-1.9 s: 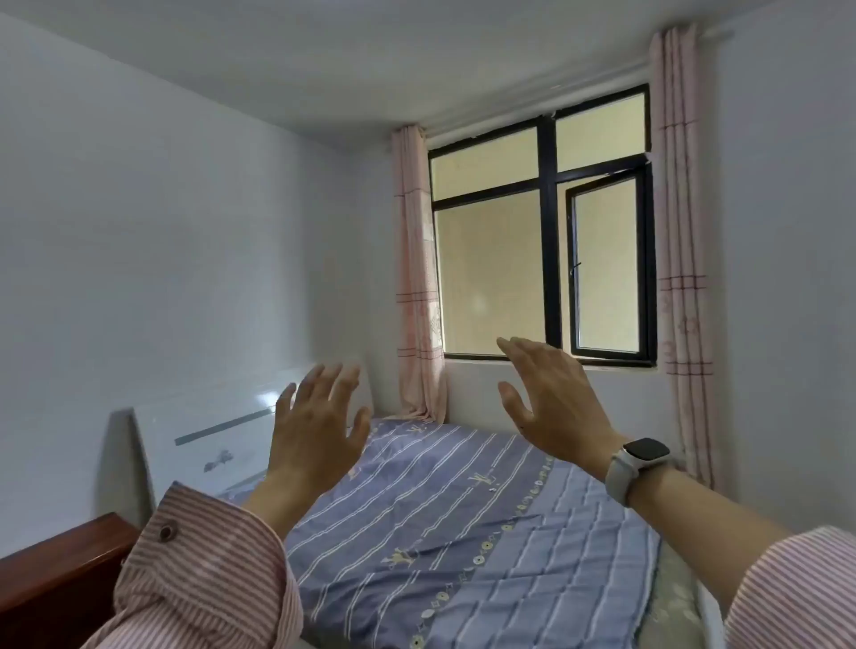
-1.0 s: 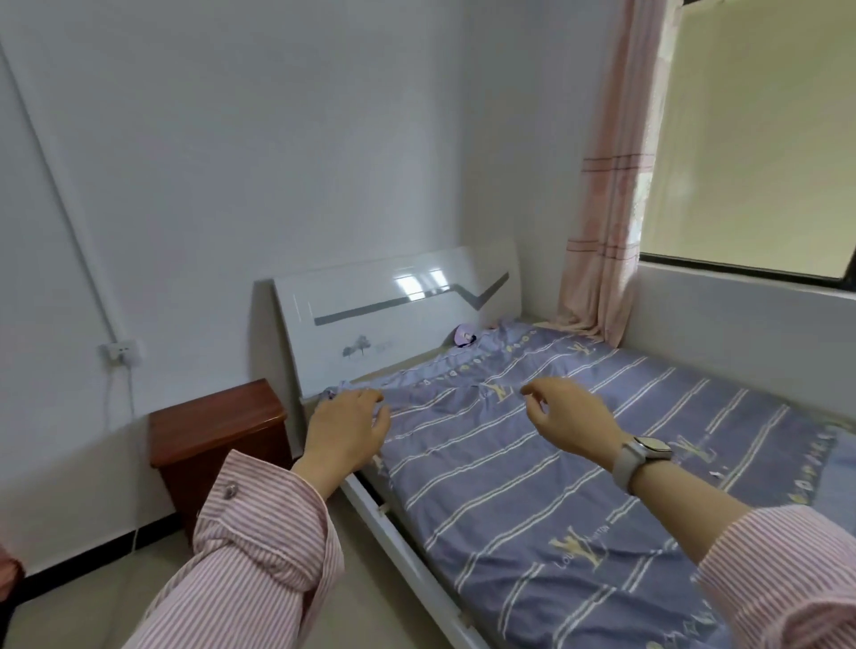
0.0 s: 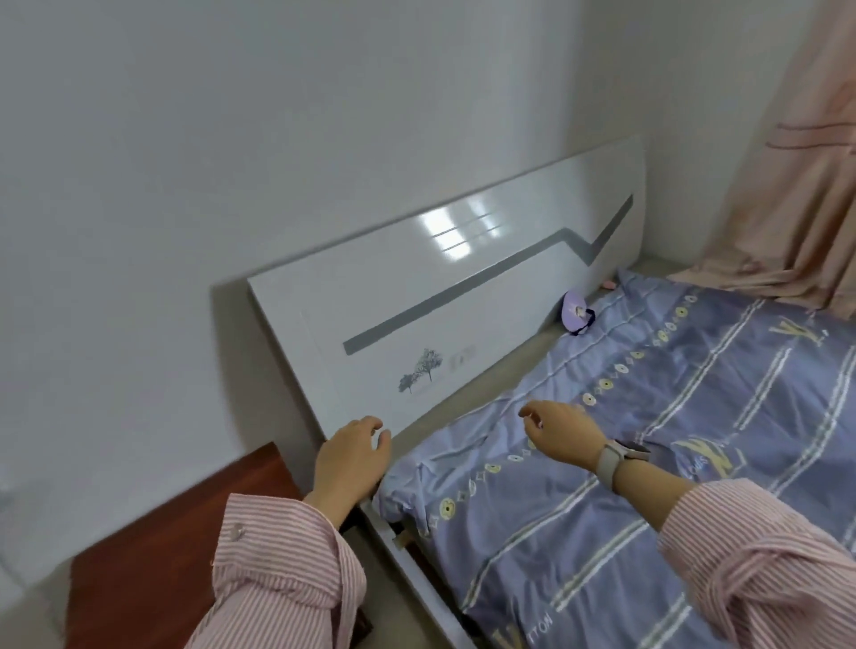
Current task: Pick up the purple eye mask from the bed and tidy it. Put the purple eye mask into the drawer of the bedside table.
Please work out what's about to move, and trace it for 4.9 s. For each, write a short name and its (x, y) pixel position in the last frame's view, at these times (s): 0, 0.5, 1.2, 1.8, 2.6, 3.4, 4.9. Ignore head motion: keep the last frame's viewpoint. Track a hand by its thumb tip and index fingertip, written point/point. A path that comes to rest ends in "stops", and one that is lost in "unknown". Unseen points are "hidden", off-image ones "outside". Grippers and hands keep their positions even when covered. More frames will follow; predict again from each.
purple eye mask: (575, 312) (575, 312) (575, 311) (546, 346) (436, 371) (318, 412) (250, 551)
left hand: (386, 431)/(382, 426) (476, 365)/(476, 371) (563, 319)/(557, 327) (535, 352)/(538, 354) (425, 369)/(429, 352) (317, 377)/(329, 401) (207, 541)/(222, 551)
right hand: (530, 417)/(523, 413) (563, 383)/(559, 389) (579, 382)/(591, 374) (582, 382)/(592, 372) (453, 382)/(445, 373) (335, 375)/(324, 378) (266, 539)/(266, 543)

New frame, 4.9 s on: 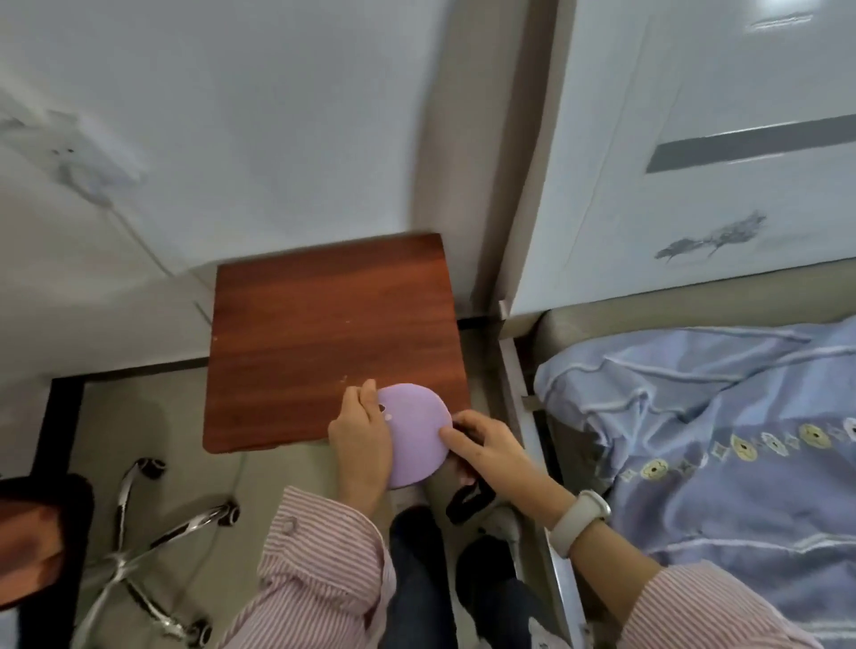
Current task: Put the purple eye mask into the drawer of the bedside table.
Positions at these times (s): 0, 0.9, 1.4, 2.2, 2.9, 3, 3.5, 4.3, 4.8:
purple eye mask: (412, 432) (348, 355) (348, 355) (348, 355) (347, 347) (356, 347) (370, 354) (368, 373) (359, 404)
wooden bedside table drawer: hidden hidden (346, 441) (349, 454) (341, 457) (342, 459) (344, 470) stops
left hand: (361, 383)/(374, 396) (297, 456)/(297, 439) (274, 454)/(238, 430) (264, 478)/(245, 471) (305, 492)/(300, 476) (302, 497)/(303, 483) (304, 533)/(307, 509) (307, 525)/(305, 506) (307, 520)/(306, 504)
right hand: (434, 427)/(433, 433) (412, 451)/(408, 430) (431, 436)/(452, 403) (448, 478)/(467, 440) (344, 355)/(380, 323) (354, 361)/(388, 333) (378, 369)/(402, 353) (363, 385)/(398, 347) (369, 406)/(385, 372)

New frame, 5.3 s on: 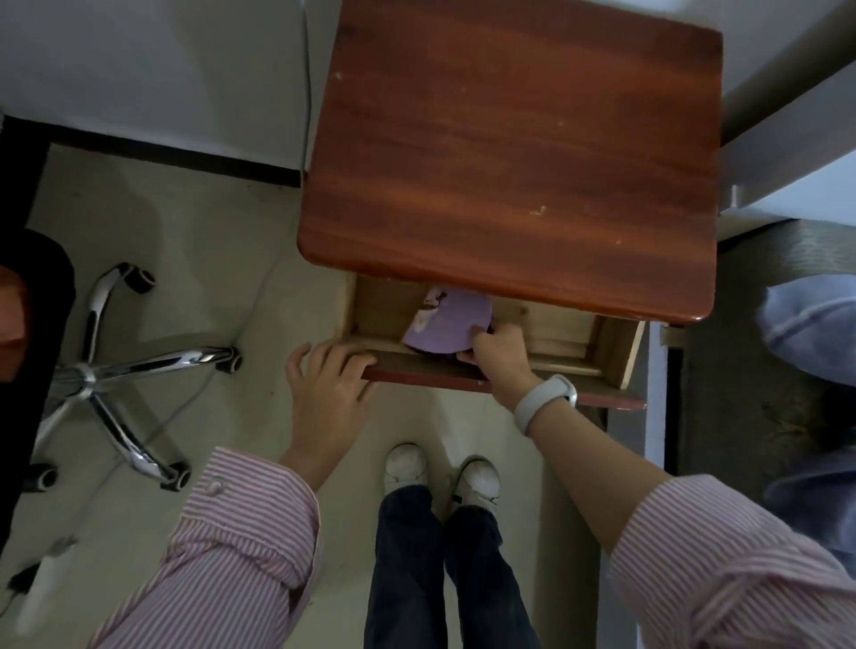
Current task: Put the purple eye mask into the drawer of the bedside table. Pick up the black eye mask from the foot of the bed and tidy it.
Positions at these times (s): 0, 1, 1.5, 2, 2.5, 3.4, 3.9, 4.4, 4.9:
purple eye mask: (448, 321) (398, 318) stops
left hand: (374, 379)/(367, 363) (373, 399)/(368, 384) (364, 397)/(360, 378) (681, 473)/(669, 431) unknown
right hand: (469, 335)/(458, 339) (453, 367)/(460, 340) (523, 417)/(526, 398) (769, 567)/(742, 530) unknown

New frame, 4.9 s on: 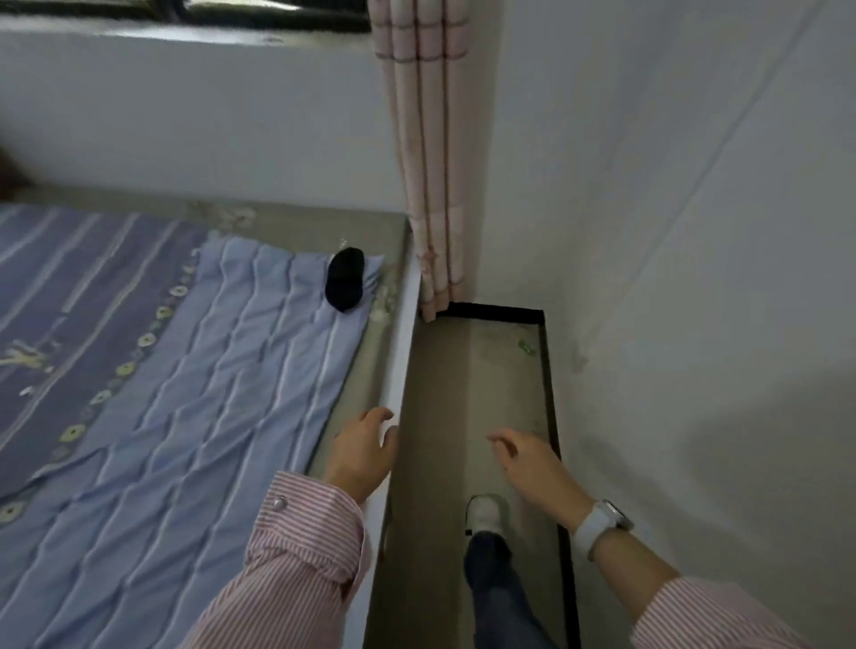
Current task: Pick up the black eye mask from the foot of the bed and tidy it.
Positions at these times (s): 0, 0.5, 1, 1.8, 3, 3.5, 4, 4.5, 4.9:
left hand: (391, 427)/(389, 417) (346, 300)/(338, 304) (335, 287)/(334, 285) (315, 298)/(306, 299) unknown
right hand: (494, 442)/(483, 438) (415, 288)/(408, 292) (365, 277)/(368, 279) (325, 280)/(316, 276) unknown

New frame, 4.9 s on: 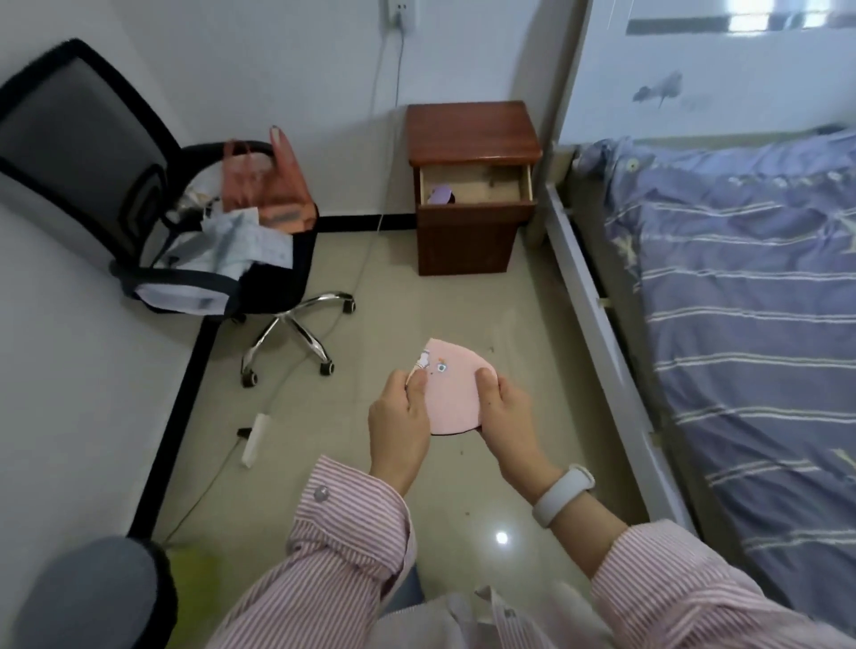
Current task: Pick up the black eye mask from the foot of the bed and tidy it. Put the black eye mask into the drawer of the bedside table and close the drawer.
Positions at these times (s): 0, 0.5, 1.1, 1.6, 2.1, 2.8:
black and pink eye mask: (452, 388) (401, 179) (466, 132) (492, 173) stops
left hand: (415, 373)/(419, 397) (389, 168)/(397, 202) (453, 150)/(453, 162) (466, 217)/(464, 212) (462, 219)/(462, 212) (461, 187)/(462, 173)
right hand: (481, 377)/(471, 404) (427, 186)/(423, 205) (479, 157)/(477, 163) (506, 195)/(508, 198) (503, 195)/(509, 197) (510, 185)/(505, 174)

